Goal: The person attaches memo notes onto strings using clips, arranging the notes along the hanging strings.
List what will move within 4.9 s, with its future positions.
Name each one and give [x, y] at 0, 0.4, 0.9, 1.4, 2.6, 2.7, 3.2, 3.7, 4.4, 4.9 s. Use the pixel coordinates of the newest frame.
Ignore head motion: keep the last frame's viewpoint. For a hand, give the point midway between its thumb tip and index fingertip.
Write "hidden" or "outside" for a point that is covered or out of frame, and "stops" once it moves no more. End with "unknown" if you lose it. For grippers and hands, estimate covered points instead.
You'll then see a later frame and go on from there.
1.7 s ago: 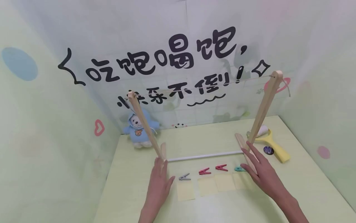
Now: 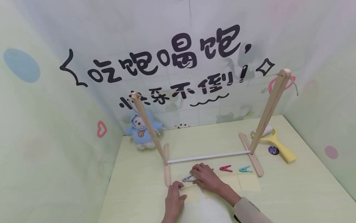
gray clothespin: [188, 178] [189, 177] [197, 170] [199, 152] [185, 85] [185, 83] [179, 83] [176, 85] [172, 89] [172, 93]
yellow memo note: [191, 194] [191, 195] [193, 195] [188, 174] [180, 106] [180, 105] [179, 101] [177, 100] [174, 100] [175, 104]
left hand: [186, 193] [186, 193] [187, 191] [182, 169] [170, 99] [169, 96] [167, 94] [165, 94] [162, 94] [166, 97]
right hand: [192, 179] [193, 176] [196, 169] [200, 153] [188, 82] [186, 79] [179, 80] [175, 81] [170, 86] [184, 91]

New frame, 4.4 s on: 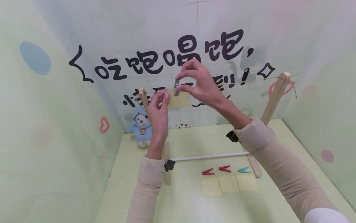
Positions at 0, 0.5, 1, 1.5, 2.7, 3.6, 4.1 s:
left hand: [169, 92] [171, 95] [174, 98] [178, 111] [207, 186] [204, 185] [202, 184]
right hand: [177, 84] [190, 89] [216, 138] [232, 155] [221, 166] [212, 171] [212, 172]

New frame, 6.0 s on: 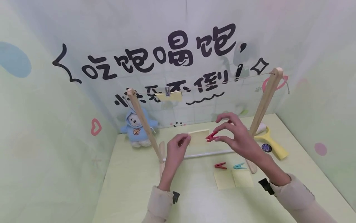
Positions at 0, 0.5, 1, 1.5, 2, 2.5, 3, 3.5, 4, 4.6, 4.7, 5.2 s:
red clothespin: [211, 136] [212, 118] [208, 91] [202, 85] [200, 86] [196, 86] [194, 87] stops
yellow memo note: [199, 139] [199, 114] [199, 104] [198, 100] [198, 99] [197, 99] [196, 100] [196, 101] [196, 100] stops
left hand: [191, 138] [191, 114] [190, 102] [189, 98] [189, 96] [188, 96] [188, 97] [188, 99] [189, 101] [194, 118] [198, 128] [218, 176]
right hand: [216, 137] [217, 117] [214, 89] [206, 82] [202, 84] [197, 83] [197, 82] [223, 91] [248, 124] [261, 156] [261, 158] [255, 169]

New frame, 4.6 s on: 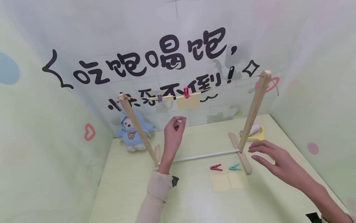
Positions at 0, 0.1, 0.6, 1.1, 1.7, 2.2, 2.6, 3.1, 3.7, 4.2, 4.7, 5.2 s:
red clothespin: [216, 167] [216, 167] [216, 167] [216, 167] [215, 167] [215, 168] [216, 168] [217, 166] [221, 162] [224, 155] [230, 134] [230, 112]
yellow memo note: [220, 182] [220, 182] [220, 182] [220, 182] [220, 183] [220, 184] [221, 185] [222, 187] [223, 186] [222, 178] [215, 146] [214, 116]
left hand: [187, 120] [191, 130] [213, 179] [215, 182] [214, 185] [215, 186] [215, 186] [215, 189] [216, 187] [216, 179] [209, 149] [207, 119]
right hand: [254, 158] [254, 159] [248, 171] [231, 176] [221, 169] [220, 168] [220, 171] [222, 168] [222, 161] [227, 155] [234, 136] [235, 111]

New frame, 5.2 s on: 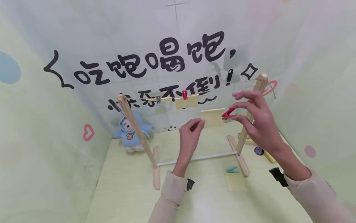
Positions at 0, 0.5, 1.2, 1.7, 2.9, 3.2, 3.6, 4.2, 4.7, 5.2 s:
red clothespin: [228, 114] [224, 84] [217, 84] [214, 85] [217, 93] stops
yellow memo note: [212, 118] [213, 104] [213, 100] [213, 99] [213, 99] [212, 99] [211, 84] stops
left hand: [206, 121] [207, 107] [205, 102] [205, 102] [205, 102] [206, 104] [213, 124] [229, 177] [232, 181] [232, 182]
right hand: [232, 113] [229, 82] [219, 82] [215, 82] [235, 104] [251, 125] [258, 141] [258, 163] [251, 165] [244, 163]

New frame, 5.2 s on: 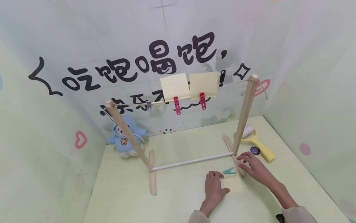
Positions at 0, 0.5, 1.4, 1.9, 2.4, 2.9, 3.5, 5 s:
teal clothespin: [230, 171] [229, 171] [230, 170] [233, 168] [241, 157] [252, 133] [248, 92] [230, 83]
yellow memo note: [233, 184] [232, 184] [233, 185] [232, 184] [234, 182] [232, 148] [234, 111] [231, 99]
left hand: [228, 184] [228, 185] [226, 184] [226, 186] [228, 181] [225, 147] [225, 111] [223, 97]
right hand: [240, 164] [235, 167] [237, 171] [239, 166] [245, 153] [256, 129] [251, 87] [231, 82]

